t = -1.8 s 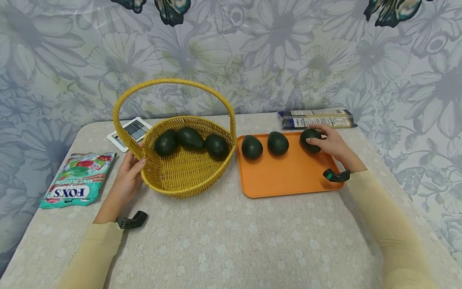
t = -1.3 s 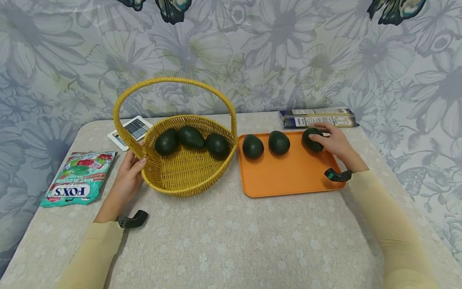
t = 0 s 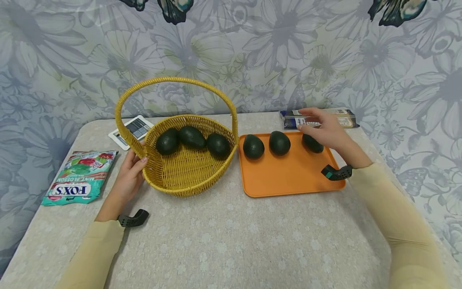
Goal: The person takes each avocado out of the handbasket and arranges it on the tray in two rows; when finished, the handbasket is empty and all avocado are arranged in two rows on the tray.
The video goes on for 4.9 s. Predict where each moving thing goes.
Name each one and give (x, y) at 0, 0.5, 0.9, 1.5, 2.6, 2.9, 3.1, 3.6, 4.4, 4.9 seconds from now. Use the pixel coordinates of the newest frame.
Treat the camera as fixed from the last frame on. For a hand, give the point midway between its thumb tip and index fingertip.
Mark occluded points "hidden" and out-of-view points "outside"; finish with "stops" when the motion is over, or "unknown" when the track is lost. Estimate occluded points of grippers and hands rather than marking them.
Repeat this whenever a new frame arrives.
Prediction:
dark green avocado: (218, 146) (218, 146) (218, 146) (215, 145) (212, 154) (211, 155) (209, 156) (206, 158) (202, 156) (210, 151)
right hand: (292, 119) (258, 135) (230, 148) (197, 146) (196, 147) (194, 152) (191, 156) (188, 159) (184, 152) (192, 144)

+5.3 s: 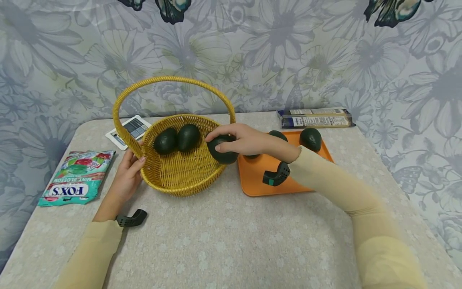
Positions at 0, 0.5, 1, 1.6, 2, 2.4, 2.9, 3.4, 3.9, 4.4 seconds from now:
dark green avocado: (222, 149) (251, 152) (269, 161) (266, 168) (263, 173) (261, 176) stops
right hand: (206, 144) (236, 147) (255, 154) (256, 164) (252, 169) stops

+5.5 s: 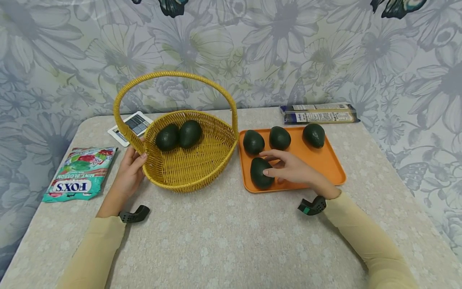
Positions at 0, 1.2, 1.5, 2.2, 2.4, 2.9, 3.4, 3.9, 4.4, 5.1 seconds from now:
right hand: (256, 164) (204, 141) (188, 139) (178, 132) (178, 130) (178, 131) (176, 136) (176, 139) (176, 143) (179, 139)

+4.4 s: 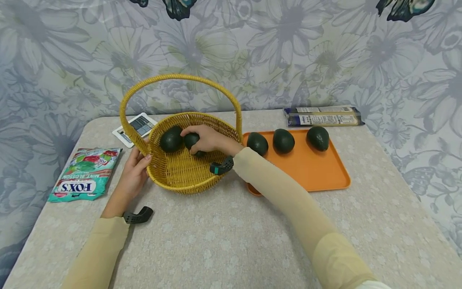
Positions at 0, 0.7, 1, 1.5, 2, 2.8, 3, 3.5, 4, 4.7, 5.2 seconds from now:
dark green avocado: (195, 144) (198, 141) (203, 144) (227, 149) (265, 150) (296, 163) (295, 165) (295, 169) stops
right hand: (180, 144) (183, 141) (187, 142) (213, 147) (257, 151) (286, 158) (285, 160) (283, 164) (286, 162) stops

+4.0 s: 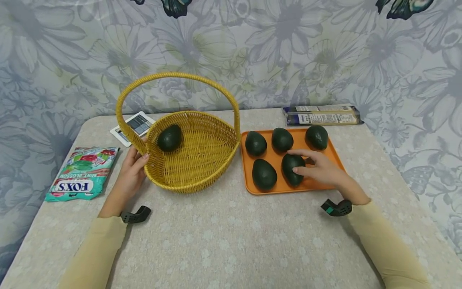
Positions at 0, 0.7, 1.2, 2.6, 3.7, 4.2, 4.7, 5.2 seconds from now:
right hand: (285, 161) (288, 161) (287, 160) (248, 143) (163, 132) (158, 128) (156, 132) (154, 138)

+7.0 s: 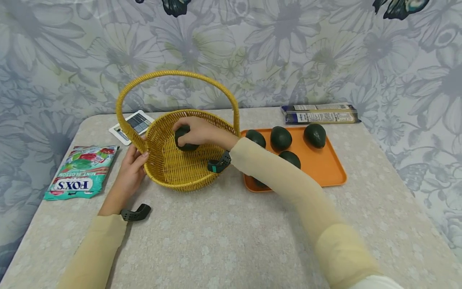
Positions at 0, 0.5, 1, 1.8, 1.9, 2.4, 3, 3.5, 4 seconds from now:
dark green avocado: (186, 139) (204, 143) (240, 146) (308, 139) (313, 141) (321, 154) (325, 163) (328, 166) (330, 164)
right hand: (170, 136) (190, 143) (229, 147) (298, 136) (303, 137) (312, 150) (315, 159) (318, 159) (323, 157)

